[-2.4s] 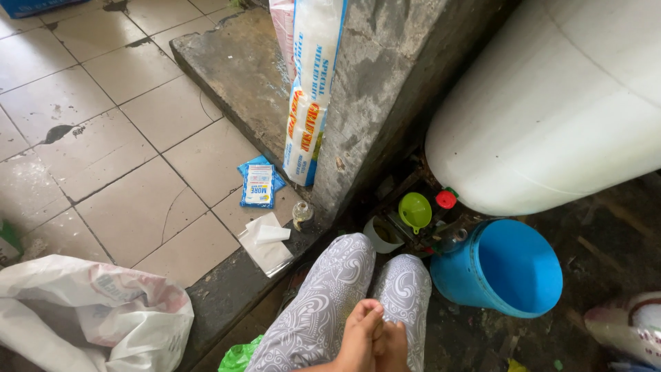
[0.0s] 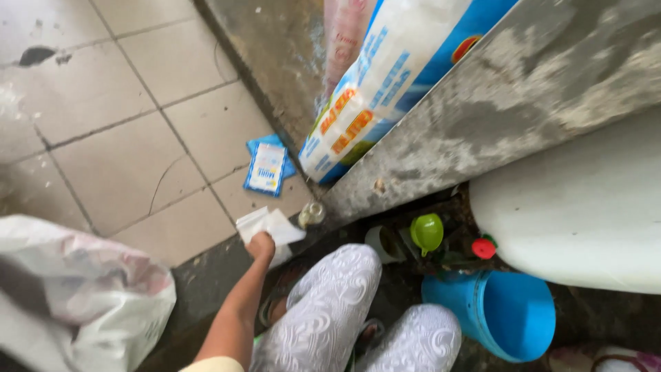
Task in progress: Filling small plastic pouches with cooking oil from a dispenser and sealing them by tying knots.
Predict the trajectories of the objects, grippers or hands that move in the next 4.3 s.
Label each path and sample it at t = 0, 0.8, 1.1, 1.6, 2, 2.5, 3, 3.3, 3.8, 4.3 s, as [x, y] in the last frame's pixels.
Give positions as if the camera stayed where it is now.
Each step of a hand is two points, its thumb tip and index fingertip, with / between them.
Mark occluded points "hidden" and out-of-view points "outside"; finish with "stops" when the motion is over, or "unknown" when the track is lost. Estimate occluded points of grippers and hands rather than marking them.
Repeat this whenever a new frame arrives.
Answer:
clear plastic pouch: [256, 227] [391, 296] [399, 330] [405, 317] [395, 325] outside [370, 365] stops
small glass bottle with a grey band: [311, 215] [311, 215] [311, 215] [311, 215] [311, 215] [311, 215] [311, 215] [312, 208] [421, 278] [445, 267]
left hand: [270, 231]/[270, 233] [369, 358]/[372, 313] [374, 300]/[393, 288] [413, 328]/[399, 313] [391, 330]/[389, 311] outside/[356, 364] [315, 211]/[307, 180] [316, 213]/[314, 197] [421, 291]/[436, 270] [455, 278]/[472, 237]

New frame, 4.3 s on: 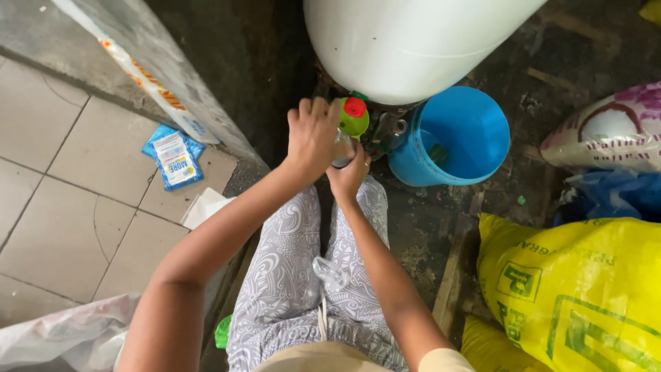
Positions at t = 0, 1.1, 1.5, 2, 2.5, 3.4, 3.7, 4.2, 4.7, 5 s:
small glass bottle with a grey band: [342, 150] [346, 125] [343, 124] [344, 124] [348, 125] [351, 126] stops
left hand: [347, 155]/[333, 109] [312, 134]/[306, 144] [321, 132]/[328, 144] [328, 107]/[361, 125] [332, 104]/[363, 116] [350, 107]/[341, 122] [357, 118]/[334, 108] [345, 121]/[339, 99] [349, 103]/[343, 123] [353, 112]/[338, 105]
right hand: [329, 152]/[351, 138] [330, 130]/[357, 112] [325, 129]/[354, 111] [333, 125]/[355, 113] [330, 126]/[355, 113] [329, 126]/[356, 113] [329, 122]/[355, 111] [330, 122]/[357, 111] [328, 124]/[356, 111] [334, 125]/[354, 111]

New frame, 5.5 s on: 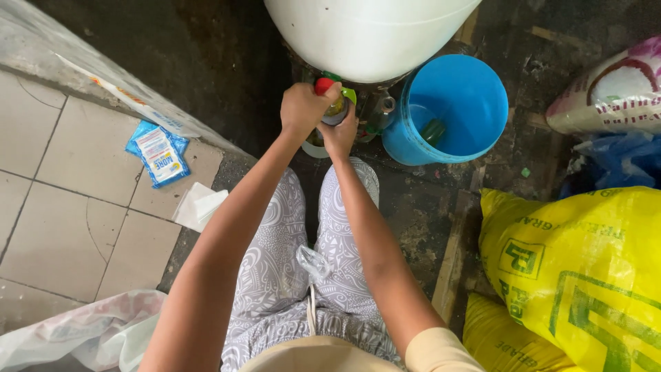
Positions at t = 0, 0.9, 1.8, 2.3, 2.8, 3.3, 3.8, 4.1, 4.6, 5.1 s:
clear plastic pouch: [313, 261] [313, 261] [313, 261] [313, 261] [313, 261] [319, 248] [310, 249] [300, 219] [262, 222] [206, 229]
small glass bottle with a grey band: [334, 111] [332, 134] [174, 198] [159, 195] [207, 178] [207, 176] [200, 181] stops
left hand: [343, 88]/[320, 107] [312, 174]/[305, 147] [173, 211]/[124, 190] [158, 198]/[137, 185] [212, 182]/[199, 172] [217, 177]/[189, 158] [286, 251]/[277, 210] [273, 228]/[265, 218] [228, 226]/[227, 213] [201, 247]/[172, 228]
right hand: [310, 110]/[341, 95] [309, 158]/[331, 121] [187, 221]/[183, 172] [159, 218]/[151, 179] [254, 189]/[263, 162] [304, 258]/[314, 242] [309, 236]/[307, 234] [287, 233]/[291, 234] [264, 217]/[275, 211] [209, 221]/[204, 225]

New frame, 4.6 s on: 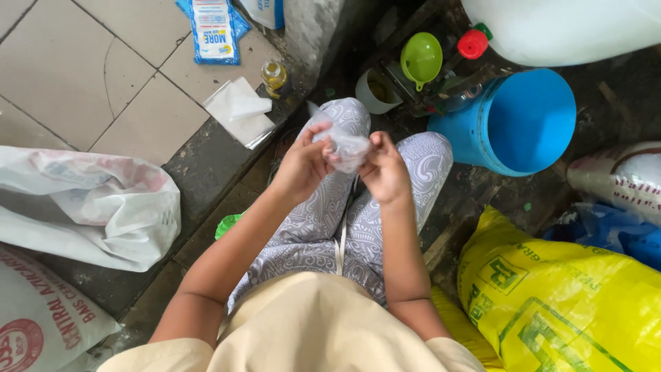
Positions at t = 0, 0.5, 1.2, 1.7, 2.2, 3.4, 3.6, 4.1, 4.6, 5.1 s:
clear plastic pouch: [346, 148] [277, 131] [221, 127] [212, 78] [150, 50] [283, 49] [284, 45] [277, 47] [272, 50] [261, 66]
small glass bottle with a grey band: [275, 79] [275, 79] [268, 70] [246, 31] [218, 57] outside outside outside outside [303, 30]
left hand: [325, 137]/[325, 124] [271, 146]/[251, 113] [215, 129]/[196, 114] [190, 74]/[183, 49] [183, 61]/[172, 20] [272, 29]/outside [274, 27]/outside [271, 31]/outside [266, 22]/outside [251, 37]/outside
right hand: [363, 144]/[376, 142] [285, 124]/[282, 125] [259, 80]/[285, 52] [233, 47]/[263, 24] [247, 82]/[236, 31] outside outside outside outside [323, 66]/outside

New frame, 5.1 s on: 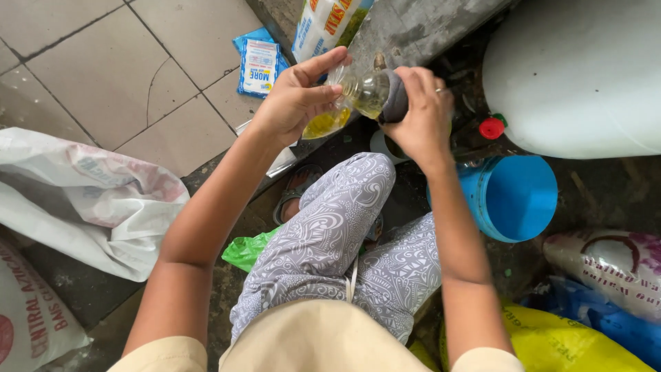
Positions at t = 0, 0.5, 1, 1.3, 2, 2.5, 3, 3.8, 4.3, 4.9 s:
clear plastic pouch: [328, 112] [289, 93] [296, 105] [334, 127] [449, 216] [434, 226] [434, 224] [443, 220] [451, 225] [469, 208]
small glass bottle with a grey band: [380, 94] [319, 105] [315, 120] stops
left hand: [343, 92]/[345, 51] [292, 98]/[288, 64] [298, 112]/[295, 79] [338, 136]/[343, 100] [435, 200]/[452, 194] [417, 207]/[434, 205] [418, 207]/[428, 201] [435, 199]/[446, 195] [467, 226]/[492, 172] [469, 216]/[451, 226]
right hand: [383, 122]/[393, 74] [307, 119]/[330, 91] [312, 142]/[340, 118] [352, 120]/[348, 110] [468, 221]/[472, 217] [448, 227]/[458, 227] [466, 233]/[468, 225] [465, 225]/[471, 233] [454, 213]/[455, 218] [523, 175]/[539, 168]

